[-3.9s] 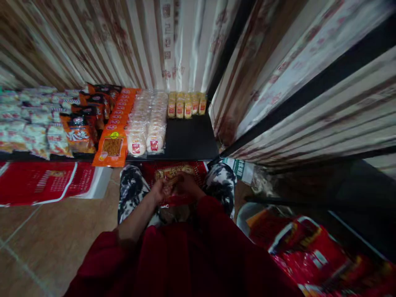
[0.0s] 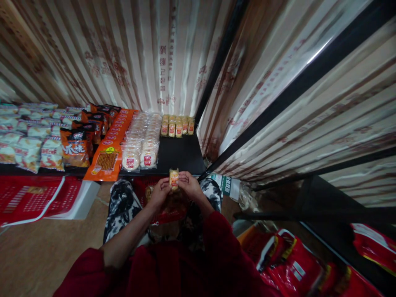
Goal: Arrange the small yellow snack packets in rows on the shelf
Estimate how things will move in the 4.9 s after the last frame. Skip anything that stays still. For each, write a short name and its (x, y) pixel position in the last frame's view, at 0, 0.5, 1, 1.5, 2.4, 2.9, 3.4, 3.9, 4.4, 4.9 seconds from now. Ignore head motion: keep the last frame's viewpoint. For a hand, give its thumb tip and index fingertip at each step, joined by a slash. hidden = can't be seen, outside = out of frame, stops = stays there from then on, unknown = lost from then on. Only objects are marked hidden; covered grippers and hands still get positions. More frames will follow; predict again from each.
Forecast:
small yellow snack packet: (174, 178) (177, 169) (180, 163) (184, 156) (186, 148) (188, 141) (189, 136) (190, 132) (188, 131) (187, 131)
left hand: (175, 186)/(171, 181) (176, 176)/(173, 173) (177, 169)/(176, 165) (179, 163)/(179, 160) (181, 155)/(183, 150) (183, 148)/(185, 146) unknown
right hand: (176, 182)/(179, 175) (180, 175)/(180, 172) (183, 169)/(182, 165) (185, 165)/(185, 159) (187, 158)/(189, 150) (188, 151)/(189, 144) (189, 145)/(190, 139) (189, 140)/(191, 135) (188, 139)/(189, 134) (188, 139)/(189, 132)

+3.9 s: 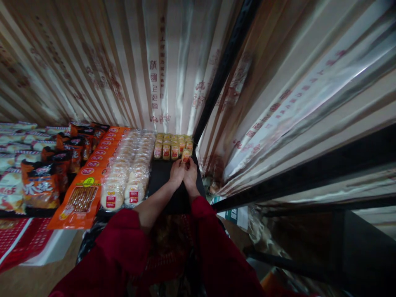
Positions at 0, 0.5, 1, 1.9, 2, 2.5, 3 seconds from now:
left hand: (183, 163)/(183, 160) (182, 161)/(183, 158) (179, 162)/(181, 158) (176, 160)/(179, 157) (176, 160)/(180, 157) (179, 165)/(183, 162) (176, 185)/(182, 184)
right hand: (186, 165)/(188, 158) (185, 163)/(186, 156) (185, 162)/(186, 154) (184, 163)/(185, 154) (184, 164)/(184, 154) (186, 166)/(185, 158) (183, 185)/(179, 178)

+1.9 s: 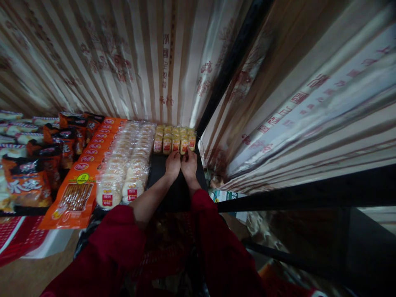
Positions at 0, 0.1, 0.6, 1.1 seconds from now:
left hand: (177, 155)/(180, 151) (177, 155)/(181, 151) (180, 160)/(184, 156) (177, 182)/(183, 180)
right hand: (186, 158)/(186, 148) (185, 159)/(186, 148) (188, 161)/(186, 152) (185, 182)/(180, 174)

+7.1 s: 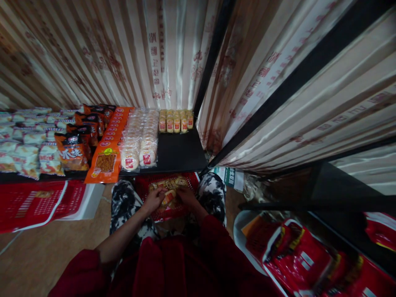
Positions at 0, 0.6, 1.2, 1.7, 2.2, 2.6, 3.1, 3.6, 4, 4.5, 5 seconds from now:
small yellow snack packet: (168, 197) (168, 197) (170, 191) (175, 180) (181, 166) (184, 152) (189, 141) (194, 133) (196, 127) (194, 125) (192, 125)
left hand: (165, 195)/(168, 193) (167, 191)/(168, 191) (166, 186)/(165, 182) (170, 182)/(171, 178) (178, 171)/(177, 164) (182, 158)/(182, 150) (187, 147)/(189, 140) (192, 140)/(192, 135) (194, 135)/(196, 129) (192, 133)/(193, 126) (190, 135)/(191, 127)
right hand: (176, 188)/(173, 193) (171, 194)/(169, 195) (174, 193)/(173, 192) (179, 186)/(176, 182) (184, 171)/(183, 168) (188, 157)/(187, 154) (190, 149)/(192, 141) (192, 141)/(196, 134) (194, 135)/(196, 129) (192, 132)/(196, 125) (190, 133)/(194, 124)

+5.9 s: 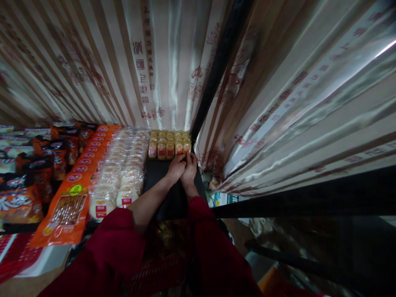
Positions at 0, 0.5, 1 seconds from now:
left hand: (185, 164)/(189, 155) (186, 165)/(191, 159) (185, 175)/(189, 170)

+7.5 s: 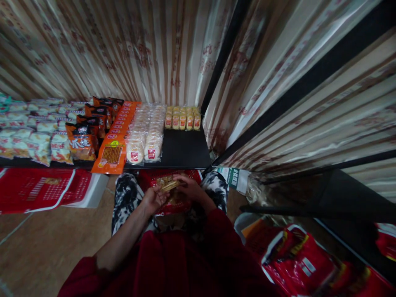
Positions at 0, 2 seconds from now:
small yellow snack packet: (169, 186) (175, 175)
left hand: (162, 188)/(166, 187) (170, 179)/(170, 178)

